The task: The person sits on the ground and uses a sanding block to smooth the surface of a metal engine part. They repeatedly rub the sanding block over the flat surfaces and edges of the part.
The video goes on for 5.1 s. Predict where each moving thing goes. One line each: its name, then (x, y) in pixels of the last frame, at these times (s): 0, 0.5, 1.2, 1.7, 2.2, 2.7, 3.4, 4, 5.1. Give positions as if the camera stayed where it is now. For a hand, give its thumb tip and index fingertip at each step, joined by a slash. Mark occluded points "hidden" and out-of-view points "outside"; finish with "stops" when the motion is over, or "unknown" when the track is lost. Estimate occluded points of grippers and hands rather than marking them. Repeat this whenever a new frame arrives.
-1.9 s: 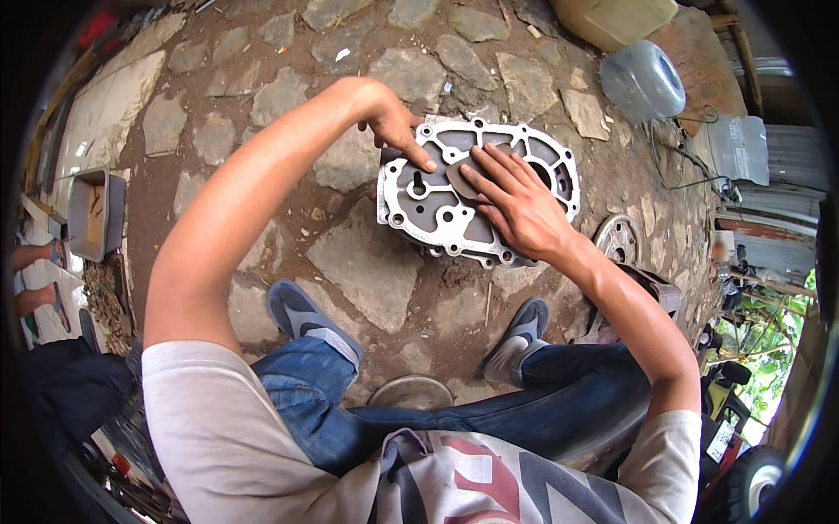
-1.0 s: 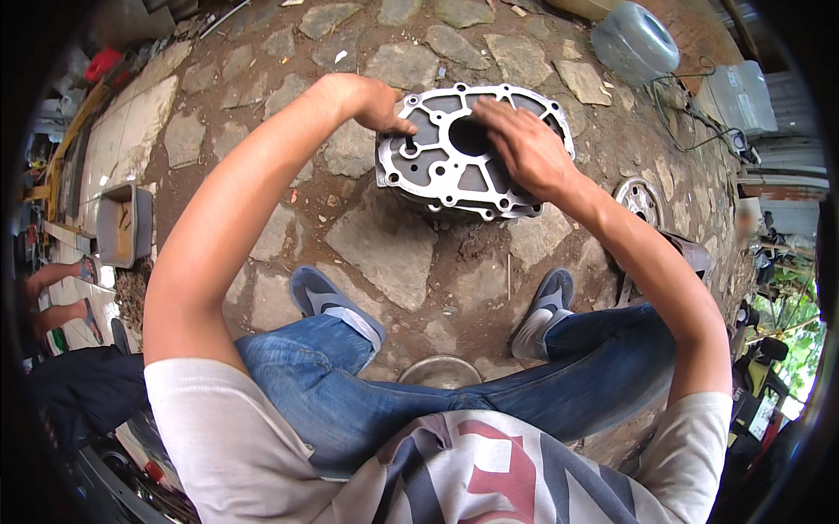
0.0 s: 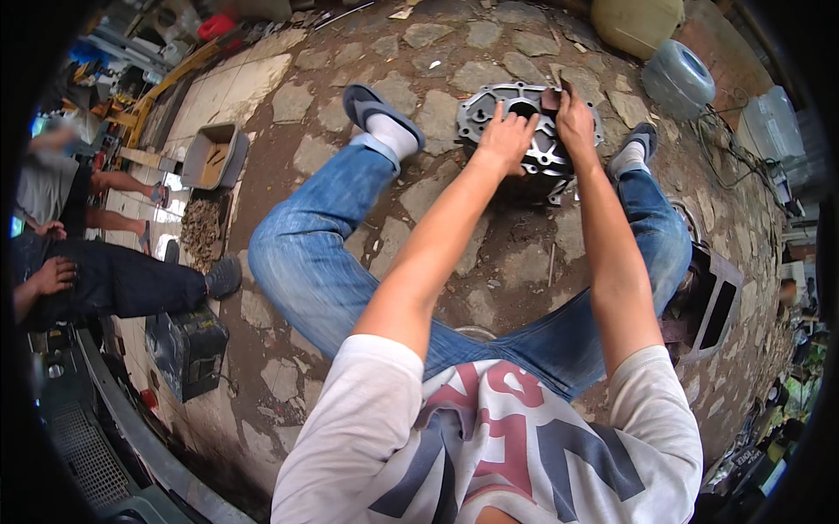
silver metal engine casing: (528, 136) (531, 141) (533, 186) (539, 190) (537, 195) (538, 194) (537, 193) (536, 193) (538, 185)
brown sanding block: (553, 100) (583, 97) (609, 203) (587, 174) (573, 181) (543, 176) (545, 178) (545, 171) (537, 173)
left hand: (518, 174)/(535, 117) (518, 189)/(533, 130) (477, 211)/(541, 179) (484, 198)/(511, 144) (490, 127)/(493, 121) (490, 127)/(496, 124) unknown
right hand: (564, 92)/(563, 82) (592, 99)/(580, 106) (621, 203)/(611, 200) (585, 187)/(585, 158) (571, 198)/(572, 167) (512, 220)/(526, 170) (506, 225)/(528, 171) (531, 197)/(542, 160) (507, 200)/(528, 162)

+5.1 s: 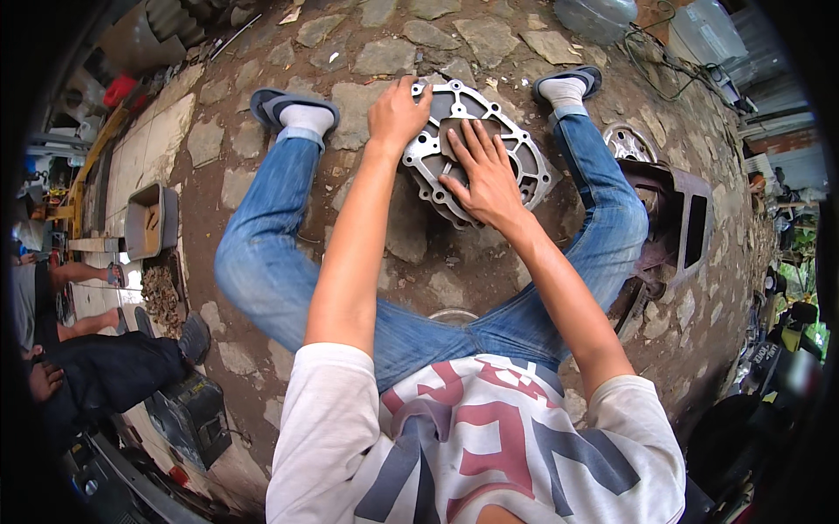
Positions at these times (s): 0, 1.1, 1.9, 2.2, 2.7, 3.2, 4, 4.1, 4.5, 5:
brown sanding block: (467, 139) (466, 110) (472, 131) (481, 129) (467, 133) (469, 120) (484, 128) (463, 138) (485, 122) (487, 121)
left hand: (430, 88)/(413, 81) (408, 114)/(425, 84) (422, 93)/(428, 78) (427, 95)/(435, 82) (436, 100)/(427, 81) (435, 101)/(419, 91) (443, 102)/(424, 88) (440, 103)/(425, 84) (439, 102)/(433, 82) (442, 104)/(437, 83)
right hand: (442, 176)/(454, 131) (441, 147)/(454, 104) (439, 163)/(457, 120) (481, 144)/(479, 114) (459, 156)/(453, 121) (458, 148)/(455, 114) (452, 169)/(463, 121) (449, 171)/(458, 123) (456, 159)/(466, 119) (463, 158)/(467, 119)

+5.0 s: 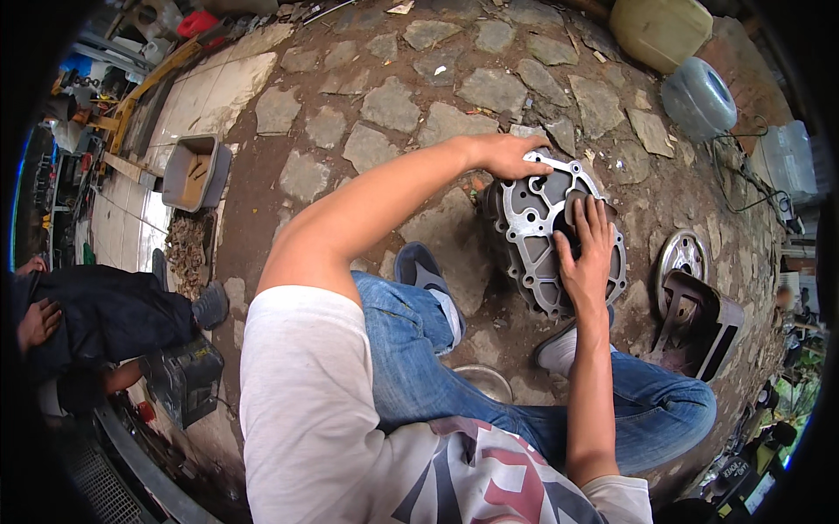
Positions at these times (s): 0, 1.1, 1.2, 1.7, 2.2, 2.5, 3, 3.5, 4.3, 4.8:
brown sanding block: (587, 211) (577, 228) (560, 234) (565, 236) (565, 238) (573, 234) (619, 237) (565, 231) (576, 234) (588, 226)
left hand: (549, 175)/(546, 145) (554, 188)/(552, 157) (549, 185)/(550, 154) (547, 179)/(546, 149) (551, 179)/(547, 148) (567, 198)/(590, 167) (570, 190)/(586, 171) (549, 170)/(554, 151) (549, 167)/(548, 151) unknown
right hand: (552, 238)/(570, 202) (547, 254)/(565, 217) (535, 259)/(550, 221) (535, 264)/(554, 224) (543, 261)/(566, 223) (564, 252)/(570, 223) (615, 247)/(619, 228) (530, 258)/(550, 220) (532, 261)/(564, 221) (573, 248)/(580, 221)

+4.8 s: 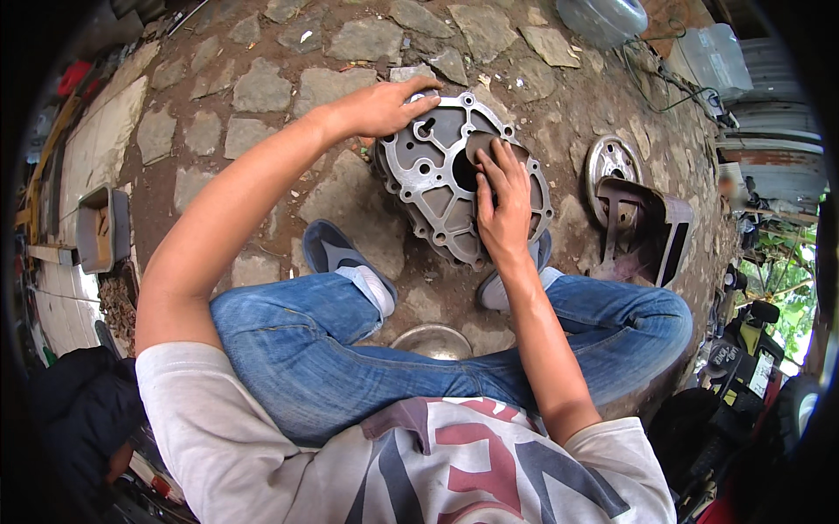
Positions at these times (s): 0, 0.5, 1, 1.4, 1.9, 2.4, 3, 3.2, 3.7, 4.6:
silver metal engine casing: (462, 176) (463, 175) (465, 176) (462, 176) (465, 178) (464, 177) (464, 175) (459, 176) (464, 177) (446, 166)
brown sanding block: (493, 152) (470, 165) (470, 165) (468, 165) (484, 162) (470, 161) (497, 162) (549, 138) (482, 155) (476, 147)
right hand: (482, 179)/(482, 149) (456, 191)/(467, 155) (457, 192)/(453, 156) (458, 192)/(450, 158) (479, 185)/(475, 147) (457, 188)/(453, 151) (486, 186)/(498, 146) (517, 171)/(530, 128) (469, 185)/(470, 147) (451, 169)/(454, 136)

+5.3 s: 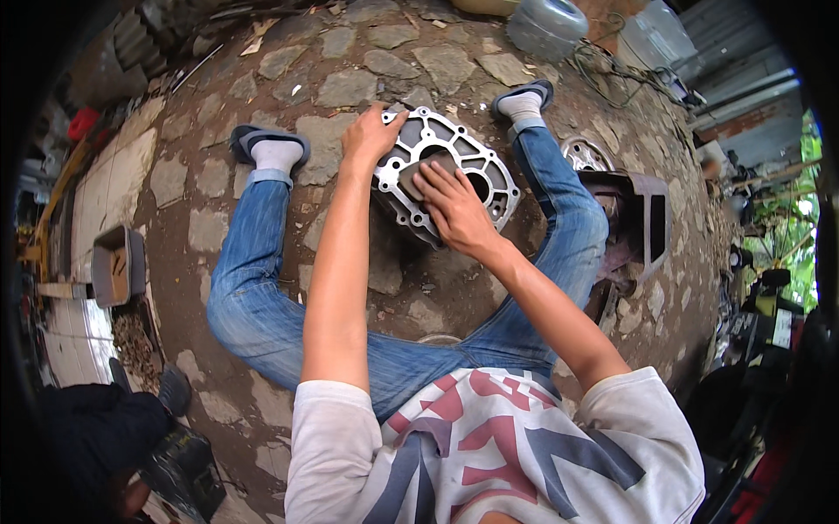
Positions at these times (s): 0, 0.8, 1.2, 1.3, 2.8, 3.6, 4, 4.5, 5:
brown sanding block: (427, 176) (441, 179) (444, 176) (440, 179) (427, 205) (437, 181) (457, 145) (436, 163) (442, 158)
right hand: (427, 206)/(416, 178) (448, 208)/(434, 179) (444, 208)/(432, 178) (444, 206)/(433, 175) (438, 234)/(420, 209) (436, 210)/(427, 182) (450, 175)/(446, 140) (428, 192)/(428, 160) (429, 183)/(435, 152)

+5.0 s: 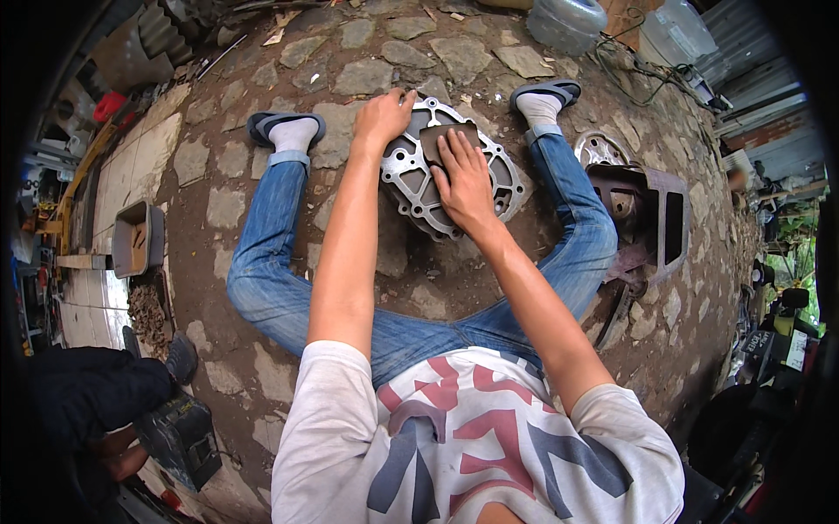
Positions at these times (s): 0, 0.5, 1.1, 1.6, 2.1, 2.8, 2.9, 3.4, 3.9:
brown sanding block: (448, 144) (440, 143) (424, 153) (425, 165) (458, 160) (439, 155) (435, 152) (428, 153) (437, 149)
right hand: (435, 168)/(442, 138) (434, 167)/(432, 138) (429, 182)/(412, 155) (436, 190)/(420, 164) (458, 192)/(448, 164) (425, 165)/(433, 171) (422, 164)/(436, 173) (420, 159)/(431, 159) (411, 155)/(435, 167)

